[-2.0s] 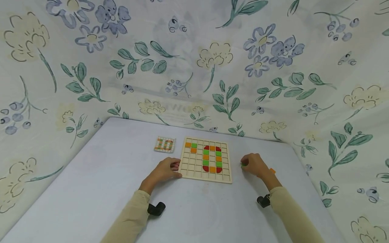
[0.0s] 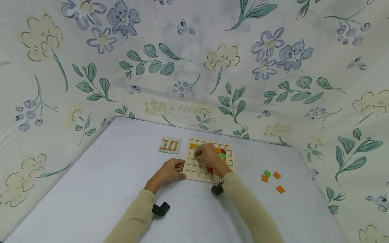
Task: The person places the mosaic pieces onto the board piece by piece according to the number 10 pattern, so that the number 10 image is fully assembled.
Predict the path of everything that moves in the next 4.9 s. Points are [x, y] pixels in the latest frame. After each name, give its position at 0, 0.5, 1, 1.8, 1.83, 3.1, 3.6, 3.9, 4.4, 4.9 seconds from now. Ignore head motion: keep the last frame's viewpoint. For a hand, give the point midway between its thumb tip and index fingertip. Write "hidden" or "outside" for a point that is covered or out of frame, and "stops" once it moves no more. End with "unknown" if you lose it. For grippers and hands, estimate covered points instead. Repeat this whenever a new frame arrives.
orange square tile: [277, 175] [277, 175] [276, 174] [275, 172] [275, 172] [220, 156] [201, 158] [198, 159] [196, 162] [197, 162]
right hand: [185, 155] [190, 154] [234, 153] [262, 171] [262, 171] [206, 156] [187, 158] [186, 157] [186, 160] [220, 159]

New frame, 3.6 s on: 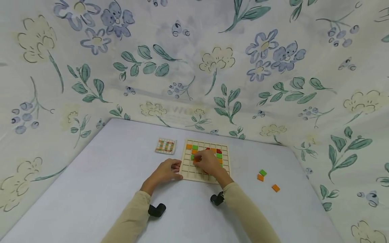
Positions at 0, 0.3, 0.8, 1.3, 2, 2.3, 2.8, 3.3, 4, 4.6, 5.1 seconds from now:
orange square tile: [260, 178] [260, 178] [260, 178] [260, 178] [260, 178] [260, 178] [260, 178] [260, 178] [246, 168] [204, 166] [200, 166]
right hand: [183, 160] [182, 158] [182, 161] [216, 159] [250, 170] [250, 170] [250, 170] [246, 172] [230, 168] [189, 167] [186, 167]

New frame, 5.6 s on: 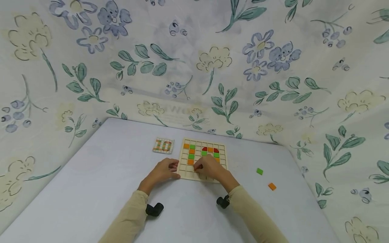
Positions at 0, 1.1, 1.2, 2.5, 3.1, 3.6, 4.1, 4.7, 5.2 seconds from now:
green square tile: [260, 171] hidden hidden [238, 162] [206, 157] [190, 165] stops
right hand: [184, 170] [242, 162] [243, 164] [226, 161] [192, 157] [177, 164] [177, 165] [179, 166] [221, 165]

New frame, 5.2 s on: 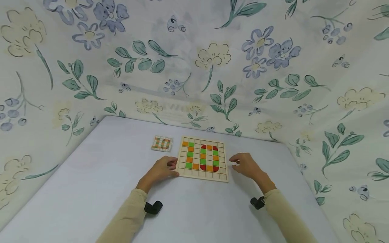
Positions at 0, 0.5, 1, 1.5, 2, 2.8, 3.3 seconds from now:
orange square tile: [271, 183] [270, 182] [270, 181] [269, 180] [243, 170] [195, 162] [184, 162]
right hand: [220, 163] [254, 179] [256, 179] [253, 179] [227, 169] [180, 162] [170, 162]

